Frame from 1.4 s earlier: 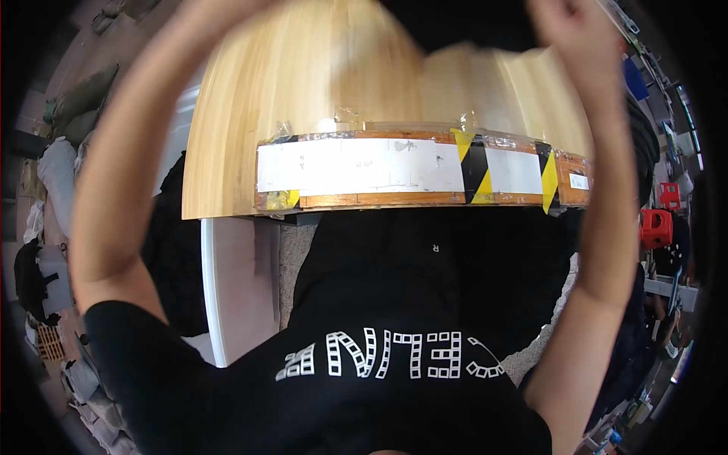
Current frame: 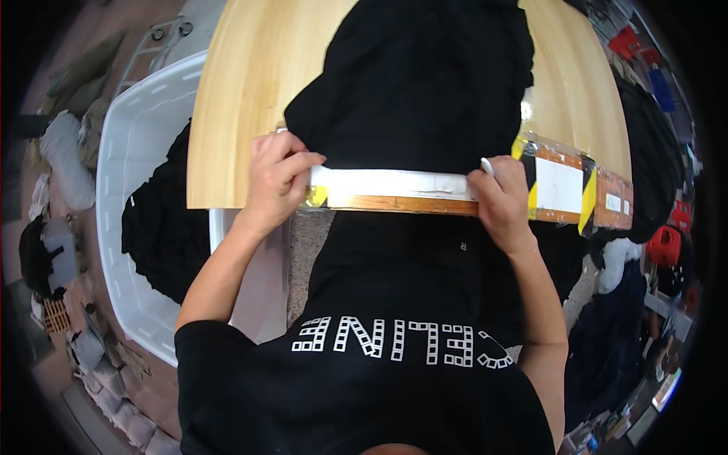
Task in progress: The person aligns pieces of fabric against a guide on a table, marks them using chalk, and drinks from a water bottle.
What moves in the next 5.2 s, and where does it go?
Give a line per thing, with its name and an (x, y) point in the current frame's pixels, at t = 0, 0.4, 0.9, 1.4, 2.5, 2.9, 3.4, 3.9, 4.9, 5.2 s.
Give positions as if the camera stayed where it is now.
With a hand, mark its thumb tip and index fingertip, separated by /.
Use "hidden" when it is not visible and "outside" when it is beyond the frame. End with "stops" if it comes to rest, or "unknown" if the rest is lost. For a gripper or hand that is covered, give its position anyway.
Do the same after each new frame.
black fabric garment: (415, 91) (427, 94) (421, 93) (415, 89) (160, 225) hidden hidden hidden hidden hidden
white chalk stick: (488, 167) (481, 166) (469, 160) (451, 142) (491, 81) (436, 66) (431, 72) stops
clear plastic water bottle: hidden hidden hidden hidden outside outside outside outside (448, 347) (410, 375)
left hand: (303, 164)/(317, 159) (438, 217)/(457, 189) (448, 235)/(462, 195) (446, 234)/(460, 197) (182, 308)/(178, 308) (129, 130)/(124, 119) outside outside (434, 308)/(429, 233) (393, 346)/(435, 272)
right hand: (481, 180)/(478, 176) (478, 184)/(476, 176) (466, 166)/(459, 142) (436, 152)/(446, 153) (487, 80)/(483, 69) (434, 90)/(435, 78) (441, 78)/(443, 70) (462, 64)/(468, 71) (528, 289)/(530, 283) (493, 349)/(494, 328)

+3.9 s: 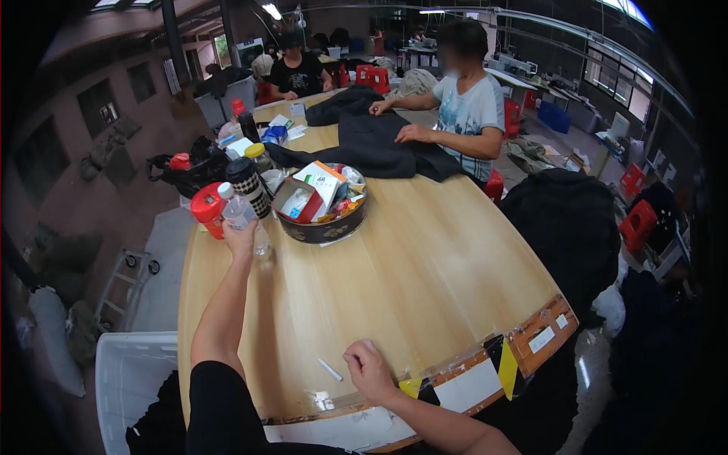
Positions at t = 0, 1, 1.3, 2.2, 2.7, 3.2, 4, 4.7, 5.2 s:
clear plastic water bottle: (242, 220) outside outside outside hidden hidden hidden hidden hidden
white bottle cap: (225, 190) hidden hidden (415, 430) (419, 407) (422, 413) hidden hidden hidden
left hand: (255, 217)/(236, 215) outside outside outside unknown
right hand: (344, 357)/(351, 360) outside outside (408, 387)/(406, 371) (408, 375)/(409, 360) (408, 379)/(410, 363) stops

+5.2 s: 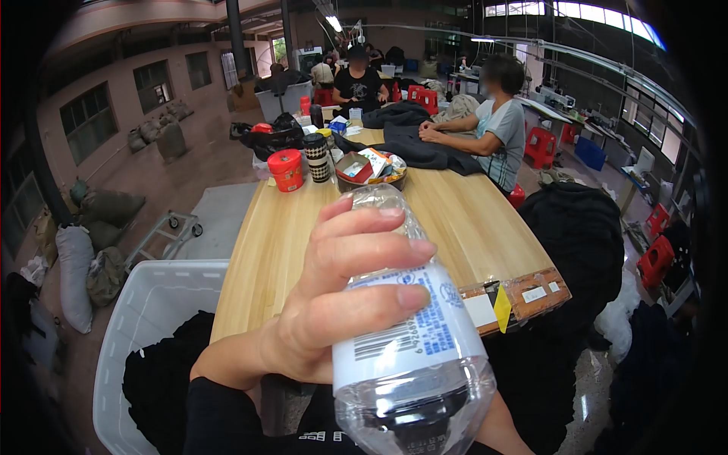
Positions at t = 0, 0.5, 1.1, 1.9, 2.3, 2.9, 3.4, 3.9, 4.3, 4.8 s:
clear plastic water bottle: (404, 324) (403, 314) (401, 314) (398, 301) (396, 297) (396, 297) (397, 298) (397, 294) (394, 292) (391, 289)
left hand: (423, 336)/(419, 302) (427, 318)/(417, 291) (429, 324)/(415, 297) (427, 315)/(411, 283) (427, 315)/(408, 278) unknown

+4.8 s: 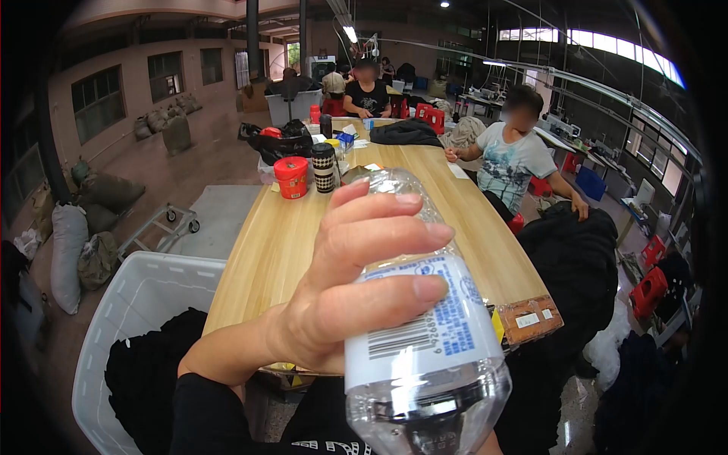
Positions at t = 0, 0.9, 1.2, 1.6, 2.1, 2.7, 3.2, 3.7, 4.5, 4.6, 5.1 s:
clear plastic water bottle: (417, 312) (419, 319) (420, 315) (420, 316) (418, 317) (424, 314) (422, 315) (417, 320) (422, 322) (423, 322) (422, 342)
left hand: (437, 331)/(443, 293) (439, 316)/(433, 296) (442, 328)/(447, 295) (442, 333)/(444, 297) (439, 331)/(443, 297) (444, 326)/(447, 295) (445, 325)/(443, 294) (440, 332)/(438, 297) (446, 337)/(444, 300) (447, 335)/(443, 301) (427, 369)/(434, 303)

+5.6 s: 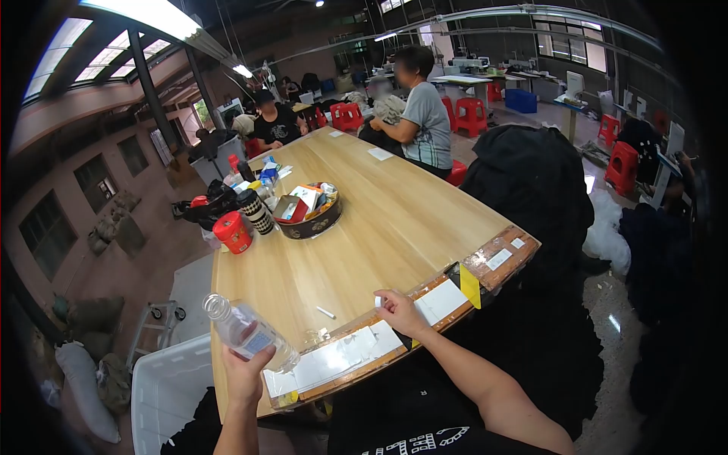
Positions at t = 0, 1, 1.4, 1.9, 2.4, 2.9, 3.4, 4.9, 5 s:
clear plastic water bottle: (250, 336) (219, 349) (226, 353) (288, 357) (325, 352) (325, 364) (325, 367) (331, 371) (332, 371)
white bottle cap: (378, 301) (351, 311) (332, 317) (367, 294) stops
left hand: (273, 352)/(249, 320) (241, 365)/(210, 331) (255, 371)/(228, 337) (318, 384)/(270, 321) (348, 375)/(309, 303) (340, 381)/(311, 327) (345, 386)/(312, 328) (350, 391)/(317, 335) (352, 390)/(318, 335)
right hand: (377, 308)/(375, 295) outside (334, 335)/(323, 311) (363, 300)/(364, 291) stops

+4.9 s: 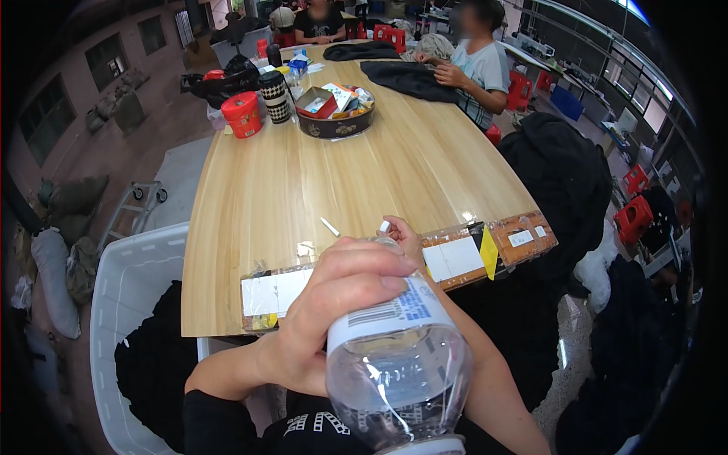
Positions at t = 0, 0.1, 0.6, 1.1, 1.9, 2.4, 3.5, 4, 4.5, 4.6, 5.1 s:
clear plastic water bottle: (392, 339) (394, 339) (386, 338) (386, 331) (403, 356) hidden (406, 356) hidden hidden hidden (409, 355)
left hand: (399, 364)/(400, 287) (401, 363)/(401, 287) (395, 357)/(391, 284) (391, 347)/(389, 281) (407, 369)/(412, 306) unknown

